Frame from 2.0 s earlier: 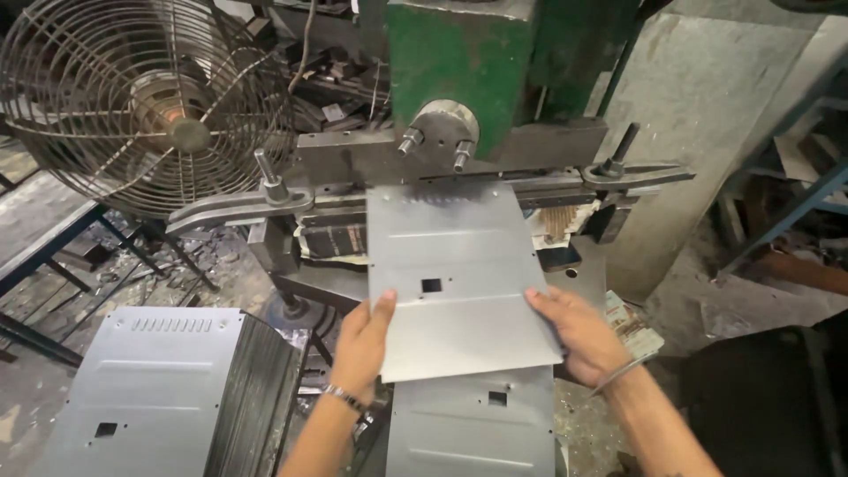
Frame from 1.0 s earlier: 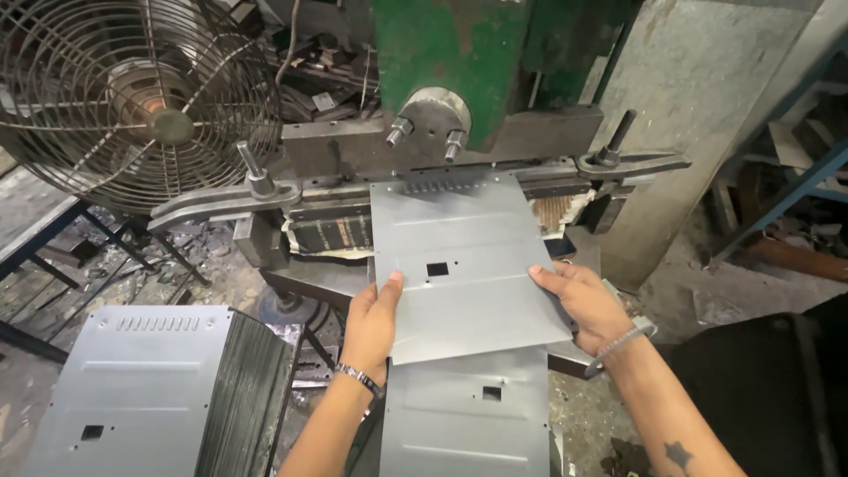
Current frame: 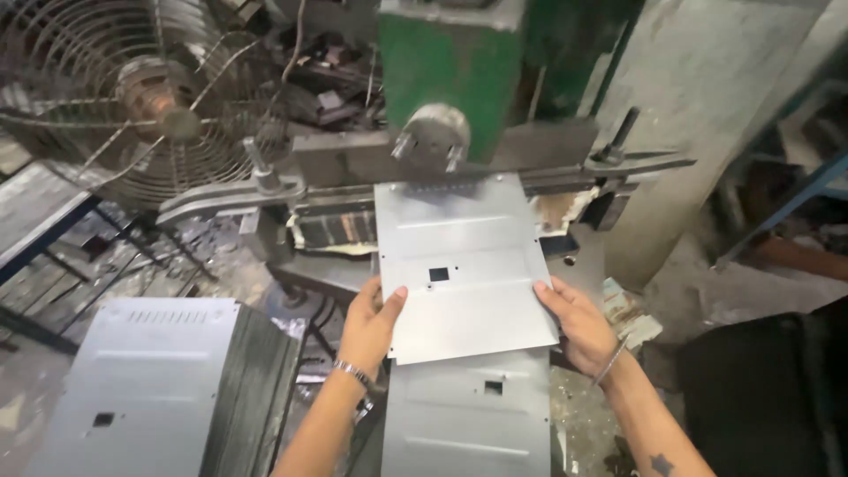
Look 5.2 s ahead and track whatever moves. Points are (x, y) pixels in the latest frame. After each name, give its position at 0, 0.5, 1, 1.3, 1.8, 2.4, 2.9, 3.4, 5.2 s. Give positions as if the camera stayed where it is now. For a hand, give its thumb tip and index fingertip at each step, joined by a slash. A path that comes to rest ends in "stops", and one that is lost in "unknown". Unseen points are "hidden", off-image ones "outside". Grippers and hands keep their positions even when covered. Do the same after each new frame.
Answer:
grey vented metal panel: (462, 268) (420, 367) (423, 393) (461, 290) (463, 268) (463, 270) (456, 316) (459, 412) (460, 413)
grey vented metal panel: (140, 392) (140, 392) (140, 392) (140, 392) (140, 392) (140, 392) (140, 392) (140, 392) (237, 363)
left hand: (399, 296)/(402, 287) (342, 266)/(350, 310) (448, 322)/(436, 281) (386, 273)/(388, 273) (391, 248)/(399, 252) (391, 248)/(381, 252) (387, 313)/(386, 296) (391, 403)/(389, 389) (174, 454)/(187, 450)
right hand: (538, 290)/(517, 289) (580, 322)/(520, 333) (468, 364)/(451, 365) (528, 267)/(507, 275) (523, 244)/(507, 255) (523, 247)/(507, 257) (529, 306)/(523, 302) (523, 422)/(535, 408) (534, 344)/(506, 341)

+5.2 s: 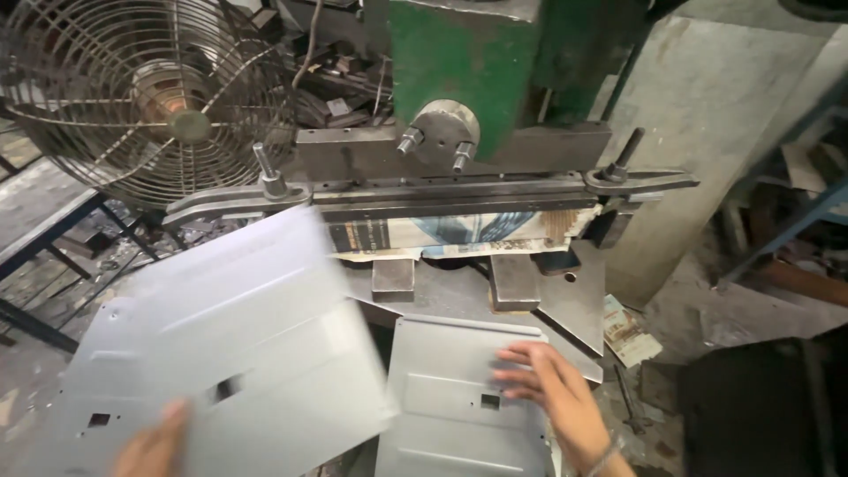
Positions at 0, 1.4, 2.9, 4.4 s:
grey vented metal panel: (245, 358) (472, 274) (377, 360) (475, 273)
left hand: (178, 447)/(191, 443) (407, 268)/(418, 275) (475, 288)/(430, 307) (411, 263)/(415, 258)
right hand: (541, 351)/(513, 348) (538, 268)/(530, 278) (526, 325)/(474, 326) (538, 270)/(522, 276)

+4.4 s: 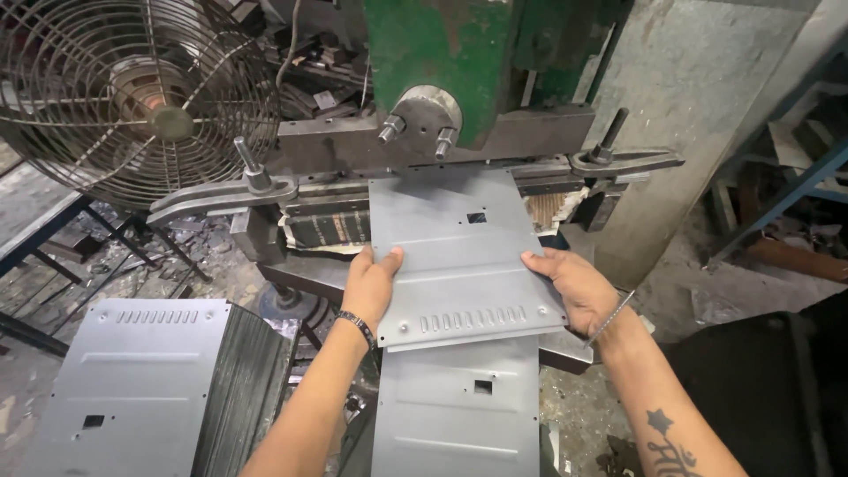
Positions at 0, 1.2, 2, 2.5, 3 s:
grey vented metal panel: (460, 258) (460, 294) (455, 404) (459, 397) (453, 397)
left hand: (397, 251)/(402, 246) (391, 291)/(390, 282) (391, 388)/(383, 376) (396, 373)/(390, 365) (398, 345)/(392, 345)
right hand: (524, 255)/(509, 261) (531, 305)/(522, 298) (501, 422)/(534, 394) (504, 413)/(533, 386) (513, 365)/(521, 359)

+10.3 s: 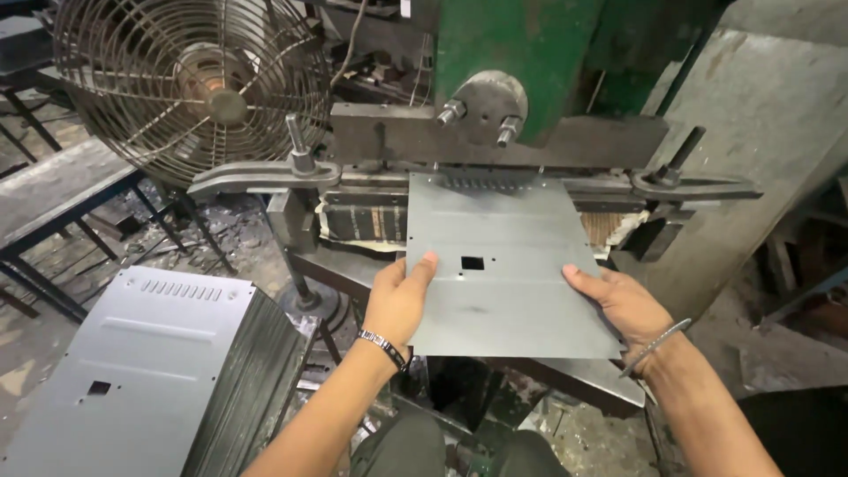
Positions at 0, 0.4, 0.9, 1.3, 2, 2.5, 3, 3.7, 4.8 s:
grey vented metal panel: (504, 265) (505, 265) (514, 263) (515, 277) (411, 374) (525, 286) (539, 267) (532, 275) (521, 417)
left hand: (430, 257)/(443, 267) (431, 259)/(446, 265) (435, 260)/(448, 269) (431, 284)/(440, 281) (513, 320)/(451, 318) (424, 243)/(397, 231) (423, 237)/(440, 237) (424, 247)/(437, 246) (199, 296)/(204, 300)
right hand: (567, 271)/(552, 282) (570, 269)/(556, 282) (574, 271)/(562, 282) (570, 291)/(555, 291) (477, 367)/(455, 358) (568, 267)/(551, 275) (574, 251)/(560, 258) (575, 259)/(559, 272) (626, 421)/(616, 423)

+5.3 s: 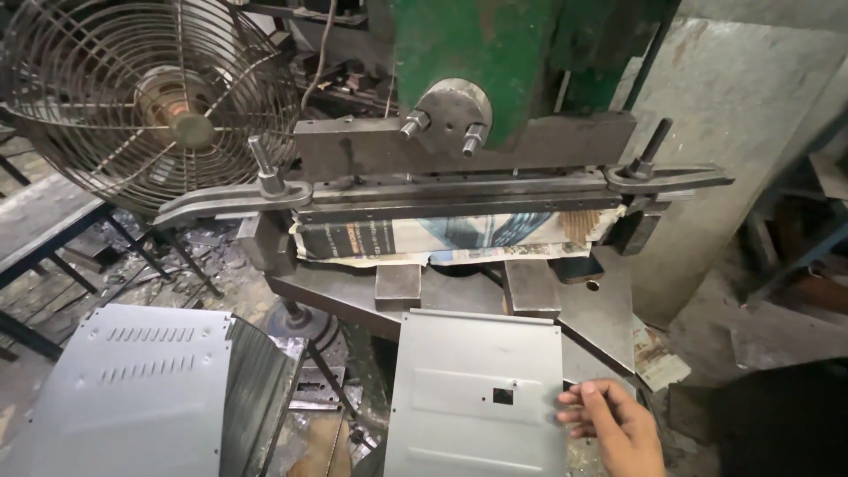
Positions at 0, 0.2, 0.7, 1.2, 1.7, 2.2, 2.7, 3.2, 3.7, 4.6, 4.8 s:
grey vented metal panel: (188, 385) (234, 373) (436, 323) (479, 280) (471, 283) (478, 281) (479, 281) (475, 287) (444, 363) (478, 282) (481, 278)
right hand: (589, 390)/(574, 393) (571, 378)/(556, 382) (517, 300)/(495, 304) (548, 259)/(545, 265) (547, 258)/(537, 265) (548, 261)/(537, 270) (548, 267)/(538, 273) (566, 292)/(555, 296) (598, 302)/(541, 319) (546, 269)/(524, 282) (548, 266)/(528, 277)

